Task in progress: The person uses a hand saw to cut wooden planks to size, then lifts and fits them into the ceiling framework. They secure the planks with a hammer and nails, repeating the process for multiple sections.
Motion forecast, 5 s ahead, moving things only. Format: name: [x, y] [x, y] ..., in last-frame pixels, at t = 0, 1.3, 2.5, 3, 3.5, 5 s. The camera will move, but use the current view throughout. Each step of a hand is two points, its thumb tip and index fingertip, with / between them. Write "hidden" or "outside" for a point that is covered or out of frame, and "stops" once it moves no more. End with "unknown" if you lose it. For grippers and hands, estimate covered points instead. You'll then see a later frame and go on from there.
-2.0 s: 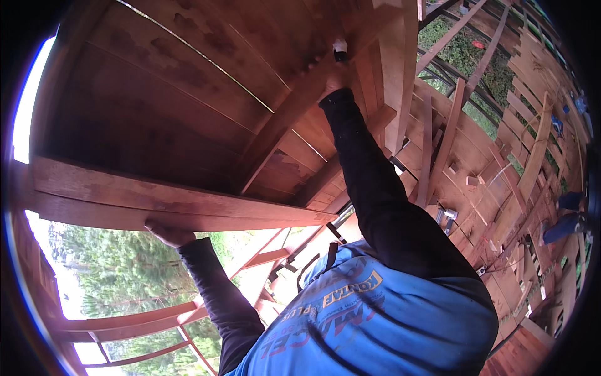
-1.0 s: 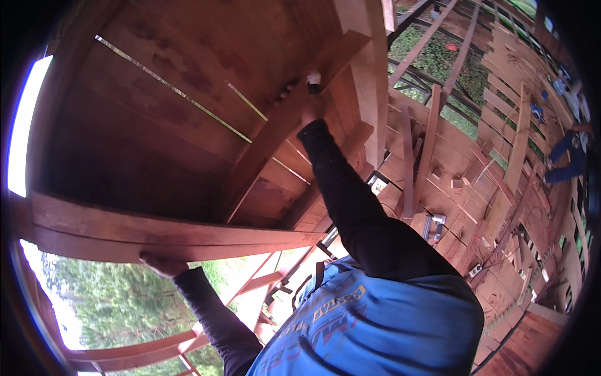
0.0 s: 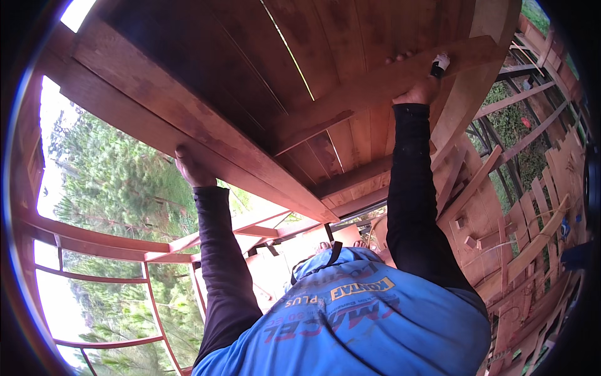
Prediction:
short reddish wooden plank: [371, 88] [418, 217] [402, 345] [409, 313] [390, 263] [421, 299]
left hand: [176, 152]/[180, 135] [365, 242]/[391, 196] [406, 360]/[409, 352] [410, 323]/[412, 317] [401, 283]/[402, 275] [412, 329]/[418, 325]
right hand: [436, 63]/[415, 52] [379, 232]/[391, 227] [324, 351]/[324, 349] [329, 327]/[329, 325] [339, 340]/[334, 340] [318, 341]/[315, 343]

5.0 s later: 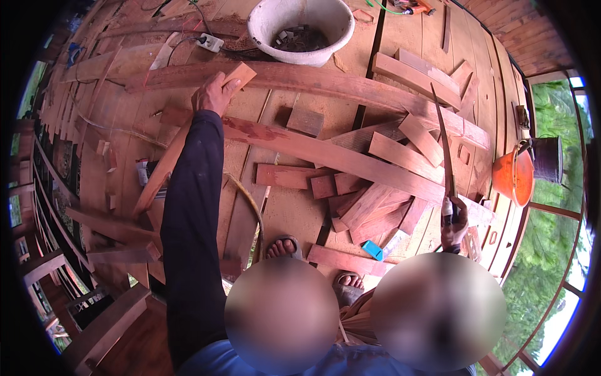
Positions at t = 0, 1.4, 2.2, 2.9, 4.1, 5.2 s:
short reddish wooden plank: [176, 150] [151, 184] [150, 186] [153, 185] [165, 164] [167, 160]
hand saw with dark handle: [447, 160] [279, 84] [284, 83] [279, 86] [269, 89] [266, 84]
left hand: [238, 80]/[222, 82] [235, 70]/[230, 91] [232, 72]/[224, 90] [229, 84]/[228, 85] [224, 86]/[240, 70] [226, 84]/[240, 69]
right hand: [447, 206]/[451, 199] [302, 149]/[307, 121] [311, 153]/[313, 122] [316, 156]/[313, 128] [315, 147]/[317, 122] [311, 134]/[310, 108]

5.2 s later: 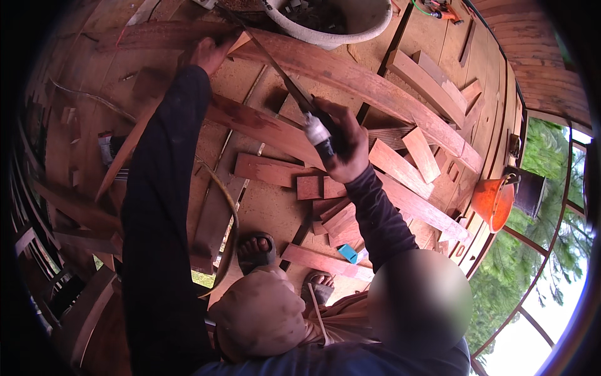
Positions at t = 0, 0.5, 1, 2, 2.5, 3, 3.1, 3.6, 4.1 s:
short reddish wooden plank: [134, 138] [129, 143] [123, 151] [127, 141] [130, 142] [114, 178] [123, 170] [138, 179] [157, 169]
hand saw with dark handle: [285, 79] [281, 76] [287, 84] [295, 99] [293, 88] [284, 121] [293, 146] [270, 151] [291, 165]
left hand: [216, 49]/[236, 34] [217, 49]/[235, 33] [231, 37]/[217, 48] [223, 40]/[205, 50] [231, 37]/[209, 52] [251, 82]/[229, 78] [254, 104]/[233, 99] [238, 115]/[221, 108] [254, 119]/[241, 111]
right hand: [318, 141]/[323, 109] [310, 128]/[318, 101] [315, 138]/[325, 113] [326, 172]/[336, 141] [323, 155]/[332, 126] [317, 202]/[329, 174] [322, 228]/[333, 201] [299, 224]/[309, 197] [315, 236]/[323, 208]

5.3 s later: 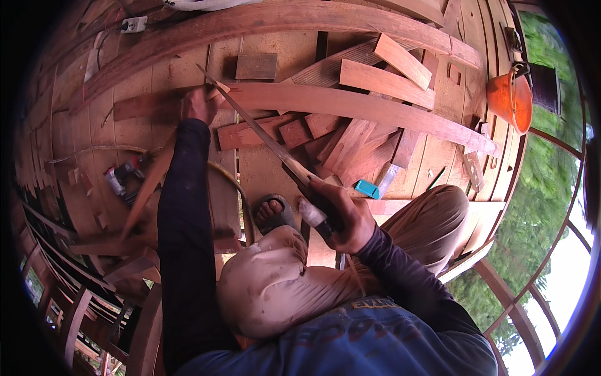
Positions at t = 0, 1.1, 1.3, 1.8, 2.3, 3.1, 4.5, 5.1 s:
hand saw with dark handle: [265, 137] [268, 137] [266, 127] [263, 127] [284, 154] [257, 121] [278, 143] [270, 134]
right hand: [314, 214]/[320, 186] [321, 217]/[325, 186] [315, 206]/[320, 177] [313, 203]/[318, 173] [333, 226]/[338, 196] [316, 192]/[320, 163] [332, 212]/[340, 186] [316, 201]/[323, 173]

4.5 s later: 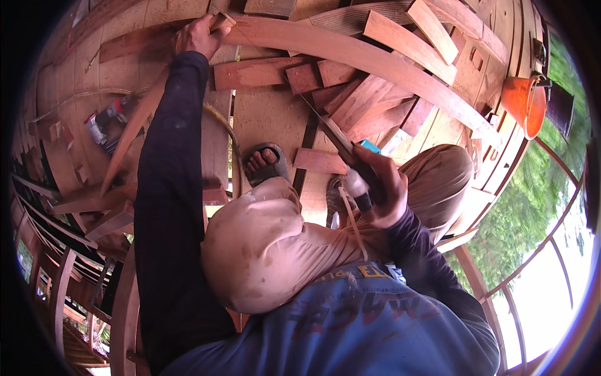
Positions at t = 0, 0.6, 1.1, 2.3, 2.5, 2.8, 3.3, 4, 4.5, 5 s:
hand saw with dark handle: [291, 83] [284, 71] [303, 97] [303, 99] [277, 62] [289, 76] [277, 60] [290, 93] [294, 76] [278, 55]
left hand: [228, 28]/[214, 21] [229, 27]/[215, 17] [224, 28]/[210, 17] [226, 29]/[213, 16] [230, 26]/[216, 14] [230, 26]/[214, 16] [231, 27]/[215, 14] [223, 17]/[208, 9] [222, 15]/[207, 7] [225, 15]/[206, 4]
right hand: [344, 172]/[357, 144] [327, 157]/[340, 125] [349, 182]/[360, 153] [344, 179]/[359, 151] [320, 145]/[331, 114] [330, 154]/[339, 125] [319, 145]/[332, 116] [335, 177]/[347, 152] [345, 160]/[354, 125] [326, 119]/[331, 89]

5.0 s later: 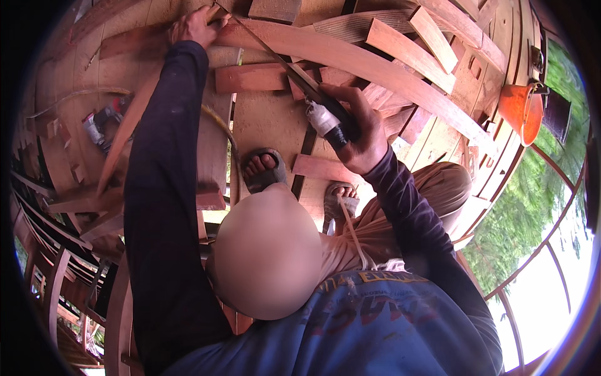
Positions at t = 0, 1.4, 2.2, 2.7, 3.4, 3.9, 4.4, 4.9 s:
hand saw with dark handle: [280, 61] [274, 54] [289, 79] [298, 87] [303, 96] [283, 71] [293, 87] [284, 71]
left hand: [225, 19]/[206, 7] [225, 22]/[209, 12] [223, 24]/[207, 13] [219, 25]/[208, 14] [212, 27]/[206, 20] [214, 32]/[211, 23] stops
right hand: [327, 125]/[332, 95] [320, 127]/[329, 100] [328, 153]/[338, 123] [331, 159]/[341, 129] [332, 168]/[344, 138] [319, 152]/[329, 122] [328, 164]/[339, 134] [323, 154]/[333, 122]

